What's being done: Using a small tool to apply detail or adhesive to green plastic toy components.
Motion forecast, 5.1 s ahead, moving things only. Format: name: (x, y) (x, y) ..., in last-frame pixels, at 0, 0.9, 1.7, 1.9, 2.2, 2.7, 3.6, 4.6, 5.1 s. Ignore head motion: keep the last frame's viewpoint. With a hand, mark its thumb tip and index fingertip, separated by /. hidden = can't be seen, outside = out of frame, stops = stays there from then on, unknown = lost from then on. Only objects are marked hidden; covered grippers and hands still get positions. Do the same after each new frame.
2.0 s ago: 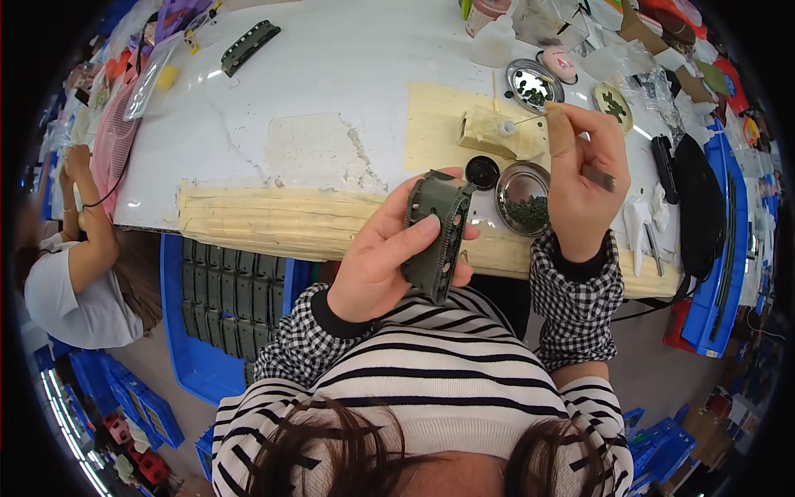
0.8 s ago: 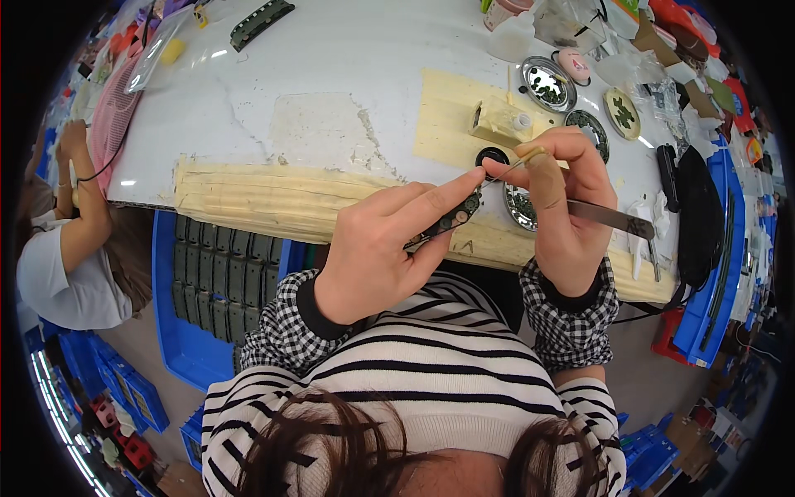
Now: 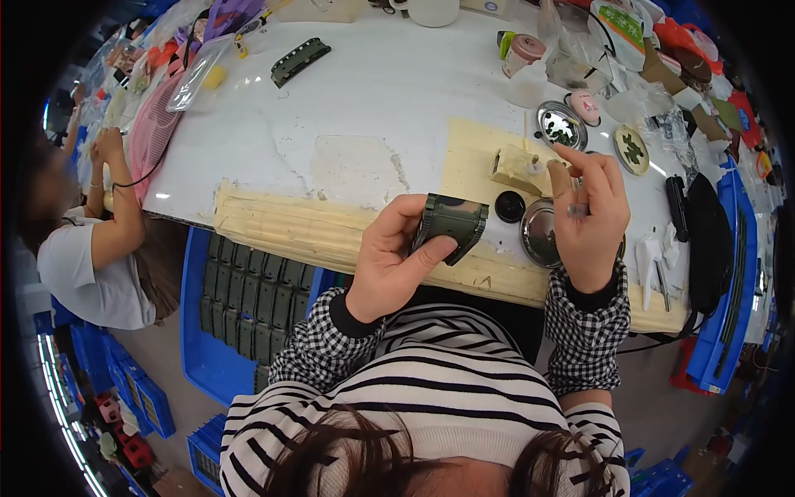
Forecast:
green toy tank hull: (450, 227) (352, 129) stops
green toy tank hull: (299, 61) (299, 61) (442, 246) (455, 244) (454, 241) (466, 247) (490, 276) (447, 223) (440, 226)
metal tweezers: (578, 205) (629, 297) (587, 264) (585, 251) (583, 250) (584, 250) (576, 284) (580, 227) (572, 224)
tiny green plastic part: hidden hidden hidden hidden hidden hidden (499, 259) (517, 205) (511, 207)
left hand: (449, 243)/(442, 207) (325, 71)/(295, 42) (448, 233)/(459, 211) (468, 239)/(470, 208) (461, 226)/(460, 185) (464, 231)/(478, 241) (486, 233)/(495, 266) (451, 225)/(409, 155) (440, 219)/(445, 183)
right hand: (557, 175)/(563, 150) (673, 314)/(606, 238) (554, 248)/(556, 233) (551, 235)/(550, 228) (553, 233)/(548, 226) (550, 236)/(550, 229) (532, 272)/(521, 258) (550, 207)/(536, 203) (535, 210)/(528, 204)

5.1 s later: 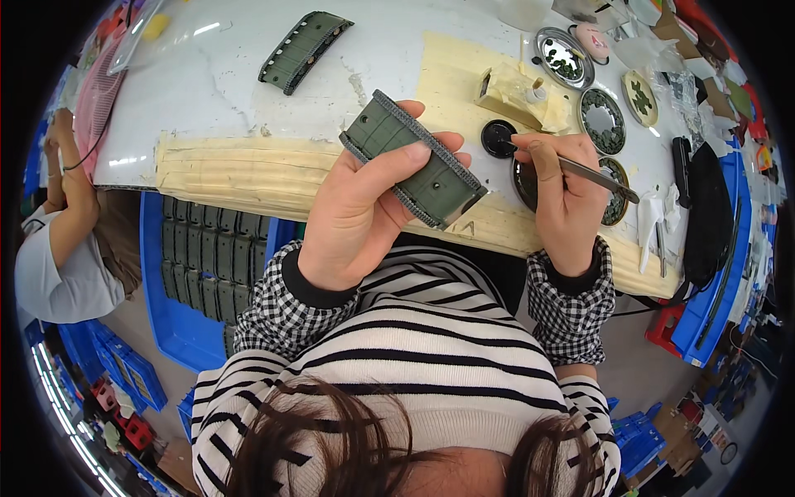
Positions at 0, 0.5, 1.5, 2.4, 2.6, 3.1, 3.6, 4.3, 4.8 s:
metal tweezers: (578, 169) (584, 244) (579, 246) (566, 256) (566, 255) (558, 263) (557, 266) (556, 268) (552, 270)
tiny green plastic part: (503, 140) (485, 184) (481, 184) (481, 185) (481, 183) (479, 186) (478, 193) (474, 196) (469, 199)
left hand: (412, 151)/(419, 108) (408, 132)/(422, 113) (414, 139)/(432, 123) (419, 140)/(432, 120) (416, 139)/(429, 121) (413, 138)/(428, 121) (418, 141)/(434, 122) (416, 142)/(437, 125) (410, 145)/(436, 126)
right hand: (533, 146)/(524, 139) (547, 225)/(520, 199) (521, 217)/(510, 196) (537, 231)/(508, 200) (514, 225)/(505, 202) (499, 230)/(501, 203) (497, 251)/(501, 208) (496, 259)/(497, 218) (490, 260)/(492, 221)

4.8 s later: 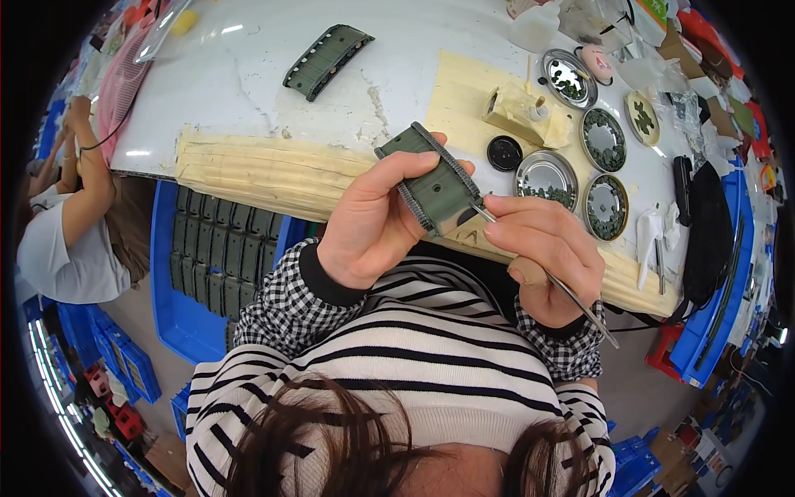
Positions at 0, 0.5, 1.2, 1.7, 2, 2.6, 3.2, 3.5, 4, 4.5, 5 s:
green toy tank hull: (430, 178) (431, 174) (412, 96) (451, 116) (466, 167) (470, 174) (470, 177) (469, 156) (437, 151) (436, 163) (447, 177)
metal tweezers: (548, 273) (554, 266) (604, 273) (608, 286) (606, 301) (600, 299) (593, 301) (616, 293) (612, 230) (599, 215) (596, 215)
tiny green plastic part: (473, 205) (475, 198) hidden hidden hidden (532, 205) (525, 206) hidden hidden hidden hidden
left hand: (422, 154)/(446, 139) (422, 149)/(449, 137) (343, 75)/(434, 93) (368, 83)/(444, 93) (409, 142)/(442, 98) (416, 147)/(444, 99) (417, 148)/(447, 103) (397, 118)/(476, 136) (411, 134)/(421, 94) (441, 162)/(430, 103) (446, 170)/(451, 120)
right hand: (490, 264)/(493, 225) (496, 256)/(497, 217) (593, 263)/(564, 222) (597, 281)/(577, 230) (563, 271)/(566, 234) (554, 271)/(559, 236) (544, 273)/(552, 236) (601, 296)/(583, 225) (580, 197)/(575, 187) (568, 190)/(562, 188) (565, 189)/(562, 189)

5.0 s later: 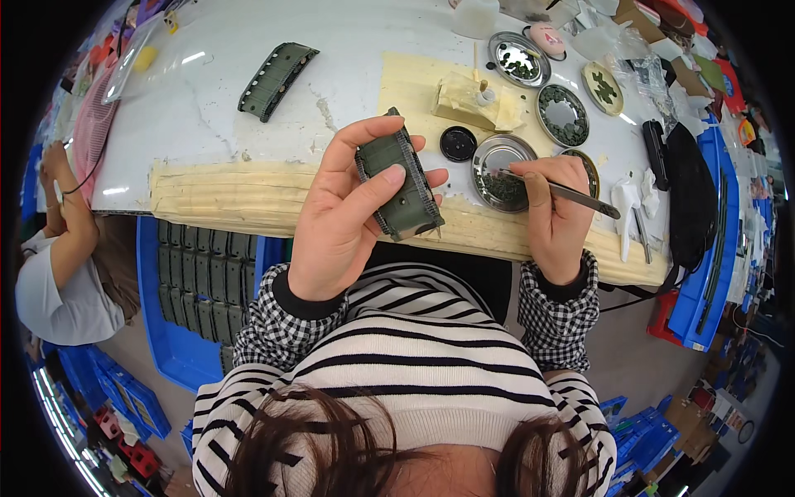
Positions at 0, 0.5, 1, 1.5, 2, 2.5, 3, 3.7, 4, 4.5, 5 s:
green toy tank hull: (397, 176) (392, 187) (390, 179) (391, 182) (391, 184) (453, 244) (434, 213) (432, 214) (387, 171) (375, 156) (391, 154)
metal tweezers: (562, 191) (578, 193) (574, 191) (572, 190) (563, 192) (552, 204) (509, 285) (511, 256) (542, 162) (548, 174) (511, 247)
tiny green plastic part: hidden hidden hidden hidden hidden (453, 215) (445, 203) (446, 205) (464, 144) (464, 147) (415, 196)
left hand: (395, 170)/(395, 120) (382, 177)/(393, 142) (379, 169)/(392, 136) unknown
right hand: (525, 170)/(522, 171) (544, 167)/(533, 164) (539, 168)/(530, 165) (534, 168)/(528, 166) (525, 170)/(521, 168) (530, 192)/(489, 202) (467, 247)/(452, 214) (464, 245)/(457, 212) (499, 144)/(488, 141) (505, 149)/(490, 146) (455, 226)/(438, 203)

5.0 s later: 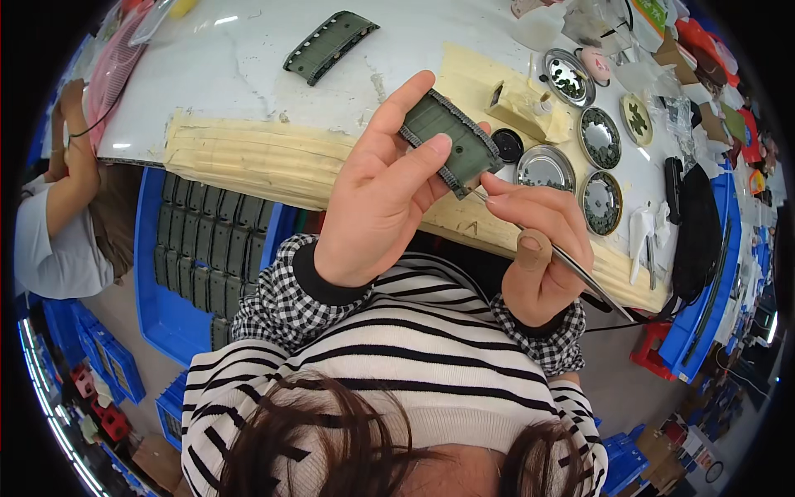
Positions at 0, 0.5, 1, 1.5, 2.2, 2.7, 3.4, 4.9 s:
green toy tank hull: (451, 143) (450, 144) (452, 145) (454, 147) (434, 87) (455, 100) (466, 115) (477, 123)
metal tweezers: (556, 253) (548, 261) (539, 275) (541, 276) (584, 263) (592, 276) (579, 262) (595, 262)
tiny green plastic part: (471, 189) (474, 194) (473, 196) (473, 200) hidden hidden (496, 172) hidden
left hand: (440, 133)/(441, 80) (445, 140)/(439, 84) (444, 142)/(442, 84) (445, 143)/(441, 83) (378, 48)/(422, 68) (395, 64)/(421, 50) (444, 99)/(408, 50) (428, 89)/(433, 72)
right hand: (504, 225)/(495, 200) (489, 232)/(490, 202) (477, 240)/(485, 207) (481, 247)/(490, 206) (591, 269)/(544, 208) (574, 270)/(549, 208) (544, 242)/(528, 191) (608, 287)/(561, 194)

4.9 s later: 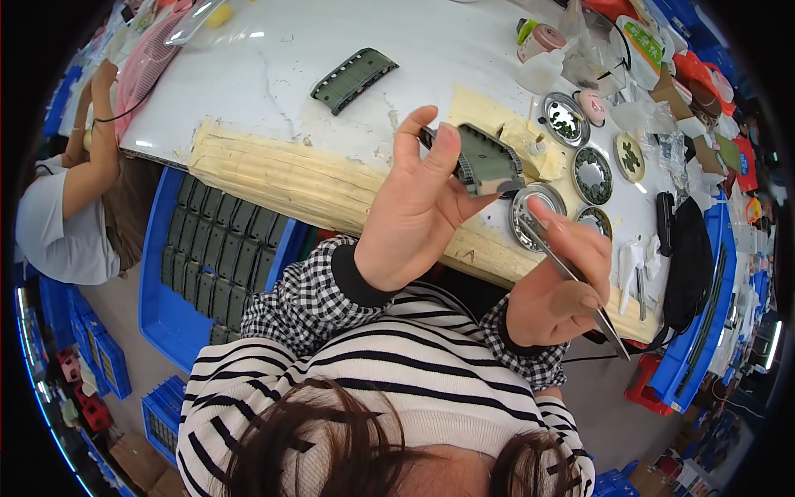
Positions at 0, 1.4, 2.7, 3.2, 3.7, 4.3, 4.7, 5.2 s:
green toy tank hull: (478, 159) (518, 228) (436, 222) (433, 223) (440, 214) (445, 231) (456, 225) (465, 235)
metal tweezers: (574, 278) (557, 251) (615, 179) (623, 179) (620, 240) (492, 312) (546, 280) (524, 281)
tiny green plastic part: hidden hidden hidden hidden (569, 203) (535, 206) (507, 210) (502, 214)
left hand: (439, 127)/(444, 112) (452, 157)/(516, 183) (435, 214)/(453, 214) (434, 218)/(449, 200) (448, 212)/(465, 185) (453, 222)/(464, 236) (457, 237)/(430, 135) (463, 250)/(470, 163)
right hand: (585, 299)/(546, 221) (517, 228)/(530, 200) (599, 179)/(600, 172) (600, 176)/(602, 174) (582, 215)/(589, 202) (473, 259)/(483, 237) (514, 224)/(529, 210) (513, 228)/(521, 213)

